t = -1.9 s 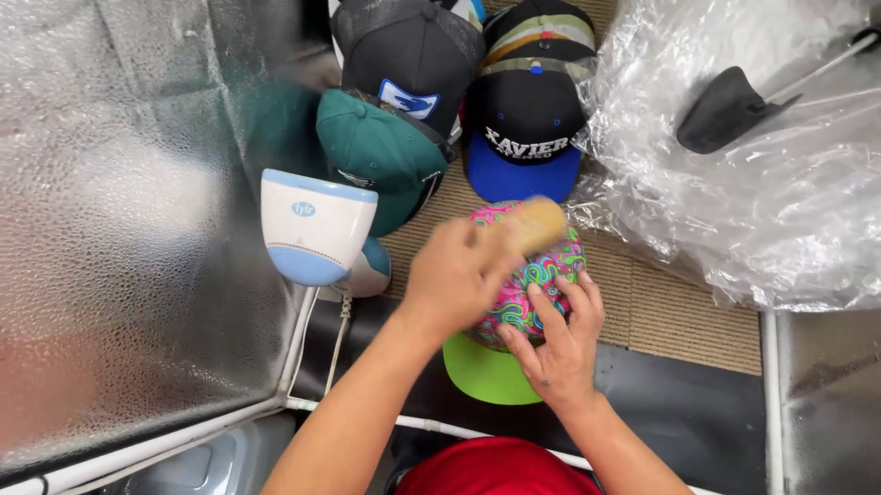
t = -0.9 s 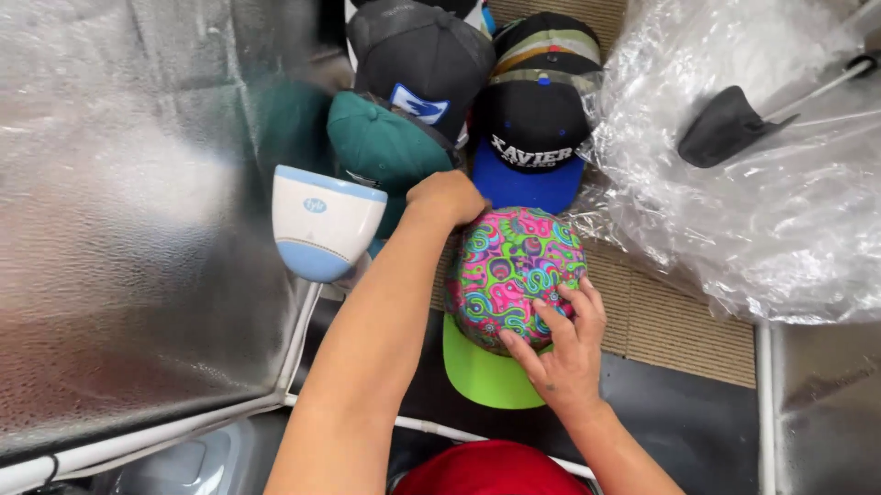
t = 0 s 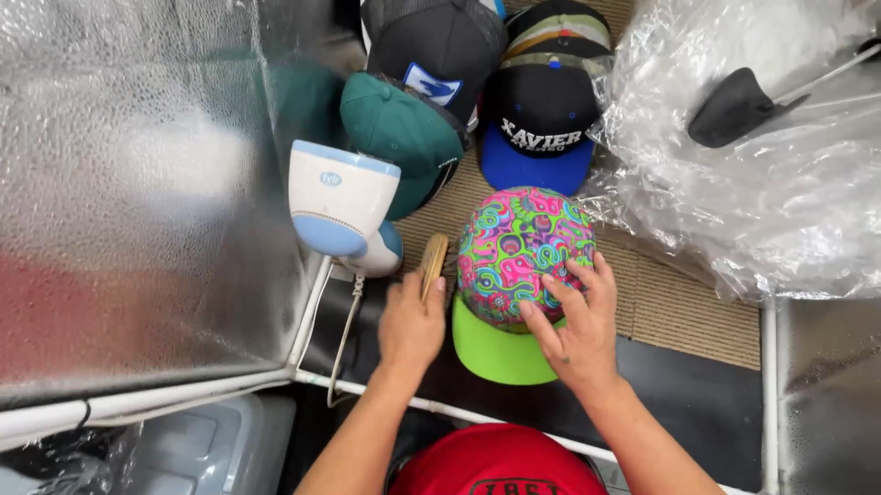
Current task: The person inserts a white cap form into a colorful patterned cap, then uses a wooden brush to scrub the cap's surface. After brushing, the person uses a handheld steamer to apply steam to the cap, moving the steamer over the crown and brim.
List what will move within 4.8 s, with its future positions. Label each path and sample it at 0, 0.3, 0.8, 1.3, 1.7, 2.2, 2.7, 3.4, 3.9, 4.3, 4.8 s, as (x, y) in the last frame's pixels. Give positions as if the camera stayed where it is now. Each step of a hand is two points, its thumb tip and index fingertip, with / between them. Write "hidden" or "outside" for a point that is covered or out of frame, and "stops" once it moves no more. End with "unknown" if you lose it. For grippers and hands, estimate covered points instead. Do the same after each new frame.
wooden brush: (432, 268) (509, 344) (489, 266) (518, 208) (471, 246) (524, 237) (582, 251) (515, 231) (600, 261) (593, 252) (507, 349)
left hand: (438, 281)/(422, 277) (518, 370)/(513, 326) (477, 331)/(475, 326) (472, 327)/(472, 320) (469, 332)/(467, 330) (468, 326)/(466, 324) (507, 200)/(504, 186) (472, 192)/(489, 189) (515, 186)/(518, 181) stops
right hand: (525, 305)/(547, 280) (517, 382)/(521, 344) (503, 295)/(495, 277) (524, 243)/(523, 216) (481, 276)/(476, 254) (529, 267)/(527, 240) (589, 276)/(602, 247) (515, 261)/(524, 235) (602, 266)/(605, 250) (590, 283)/(602, 262) (516, 388)/(516, 358)

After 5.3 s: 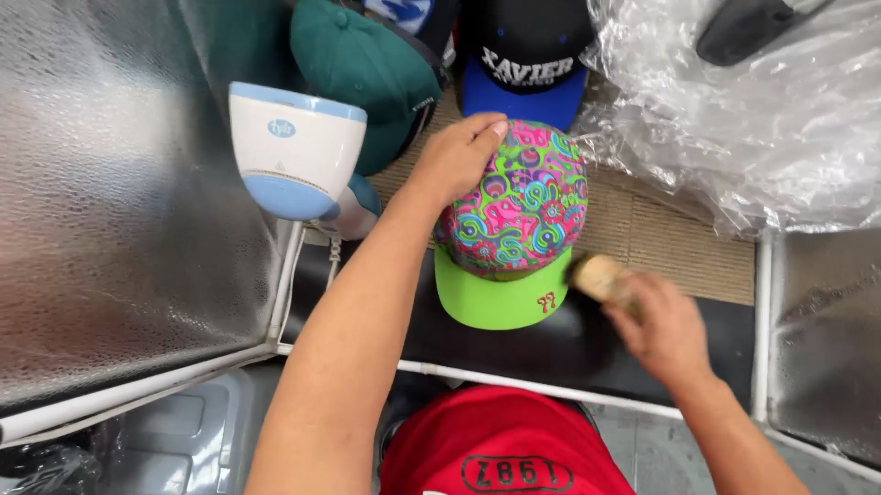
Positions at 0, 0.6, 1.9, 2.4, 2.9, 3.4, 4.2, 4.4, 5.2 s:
wooden brush: (606, 282) (579, 279) (502, 247) (558, 248) (609, 211) (598, 216) (579, 154) (547, 150) (618, 178)
right hand: (610, 312)/(621, 283) (582, 291)/(590, 279) (508, 279)/(530, 236) (559, 277)/(584, 233) (591, 241)/(630, 208) (610, 226)/(619, 205) (572, 193)/(585, 157) (566, 195)/(562, 180) (635, 188)/(642, 163)

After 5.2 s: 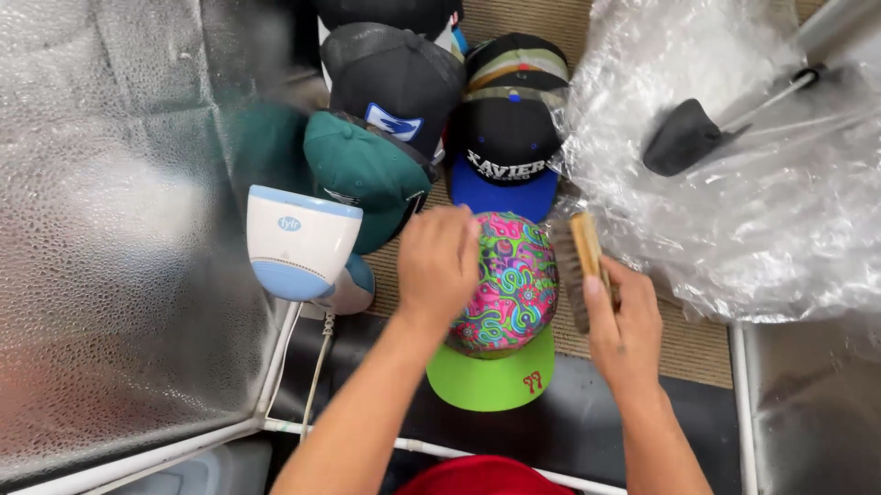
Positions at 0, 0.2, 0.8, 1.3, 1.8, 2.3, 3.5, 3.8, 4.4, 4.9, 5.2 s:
wooden brush: (582, 268) (514, 245) (525, 226) (534, 262) (527, 229) (535, 209) (407, 240) (504, 239) (409, 282) (421, 296) (408, 250)
left hand: (478, 226)/(473, 215) (509, 306)/(498, 282) (504, 316)/(497, 293) (521, 308)/(500, 266) (516, 244)/(521, 229) (537, 214)/(527, 220) (416, 255)/(406, 243) (506, 269)/(497, 254) (420, 299)/(403, 281) (440, 330)/(419, 307) (422, 267)/(401, 246)
right hand: (595, 279)/(602, 255) (531, 275)/(533, 252) (545, 244)/(543, 231) (537, 286)/(555, 256) (490, 338)/(507, 307) (489, 341)/(507, 311) (488, 339)/(507, 308) (492, 337)/(509, 311) (494, 228)/(499, 203) (508, 213)/(499, 208) (509, 215)/(497, 213)

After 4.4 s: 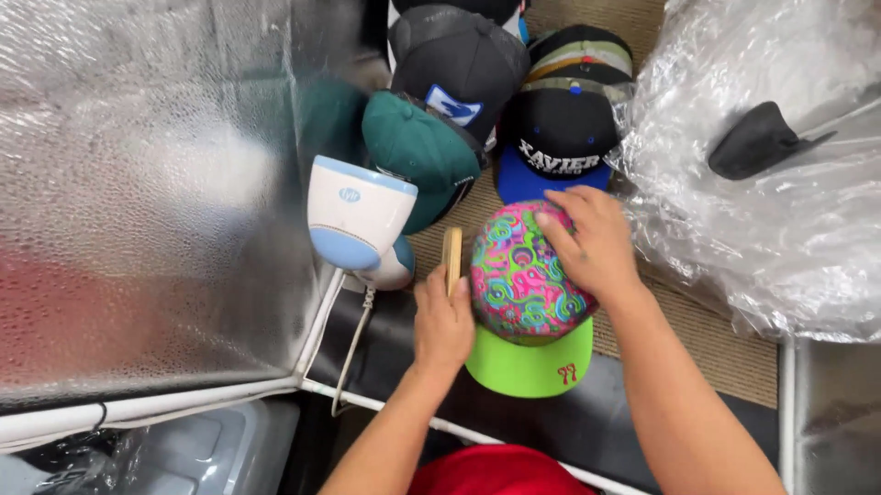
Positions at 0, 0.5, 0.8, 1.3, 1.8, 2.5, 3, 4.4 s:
wooden brush: (453, 264) (467, 277) (456, 232) (450, 279) (498, 385) (533, 359) (625, 311) (678, 331)
colorful patterned cap with green brim: (531, 296) (537, 297) (533, 295) (533, 294) (533, 294) (530, 288) (533, 292) (553, 289)
left hand: (461, 282)/(445, 264) (480, 313)/(461, 289) (466, 251)/(447, 229) (458, 305)/(444, 277) (427, 323)/(445, 316) (476, 317)/(482, 314) (481, 316)/(488, 320) (475, 294)/(468, 291)
right hand: (542, 218)/(550, 194) (557, 205)/(547, 200) (559, 207)/(546, 204) (583, 206)/(587, 200) (499, 418)/(505, 386) (542, 382)/(545, 354) (598, 327)/(640, 303) (610, 276)/(610, 259)

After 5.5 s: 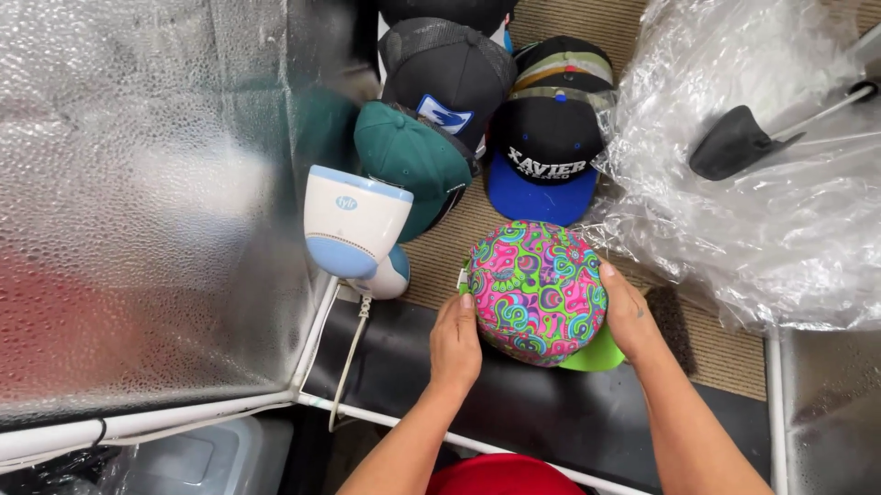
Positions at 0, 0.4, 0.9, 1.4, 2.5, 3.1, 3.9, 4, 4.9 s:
white and blue handheld steamer: (358, 231) (358, 231) (362, 221) (425, 264) (424, 215) (495, 200) (436, 205) (415, 212) (430, 200)
left hand: (464, 295)/(477, 294) (464, 307)/(459, 285) (395, 242)/(336, 213) (455, 278)/(442, 236) (460, 225)/(459, 231) (542, 229)/(540, 199) (478, 215)/(463, 206) (456, 231)/(440, 215) (473, 214)/(460, 206)
right hand: (593, 261)/(573, 252) (597, 262)/(579, 252) (599, 264)/(581, 248) (598, 261)/(589, 243) (604, 263)/(591, 246) (605, 273)/(593, 259) (606, 261)/(593, 242) stops

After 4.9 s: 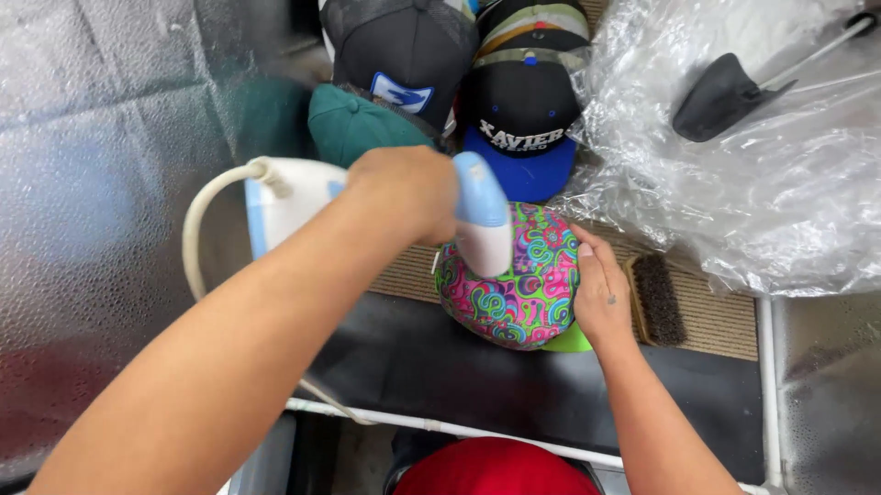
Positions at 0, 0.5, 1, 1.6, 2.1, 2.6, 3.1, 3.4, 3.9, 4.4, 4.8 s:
colorful patterned cap with green brim: (512, 279) (525, 294) (515, 281) (512, 285) (522, 285) (525, 298) (521, 272) stops
white and blue handheld steamer: (383, 206) (489, 197) (360, 248) (404, 224) (391, 271) (411, 338) (374, 303) (396, 285) (422, 239) (395, 289) (395, 332)
left hand: (438, 211)/(424, 201) (543, 204)/(539, 191) (407, 247)/(391, 215) (456, 225)/(446, 205) (415, 268)/(410, 257) (434, 322)/(445, 305) (405, 315)/(375, 277) (435, 269)/(399, 247) (445, 215)/(445, 211) (429, 280)/(400, 260) (422, 314)/(421, 302)
right hand: (589, 242)/(573, 221) (588, 246)/(573, 226) (583, 243)/(567, 224) (584, 252)/(567, 231) (604, 274)/(608, 253) (576, 256)/(578, 231) (551, 217)/(552, 205) (553, 216)/(547, 206) (561, 223)/(553, 212) stops

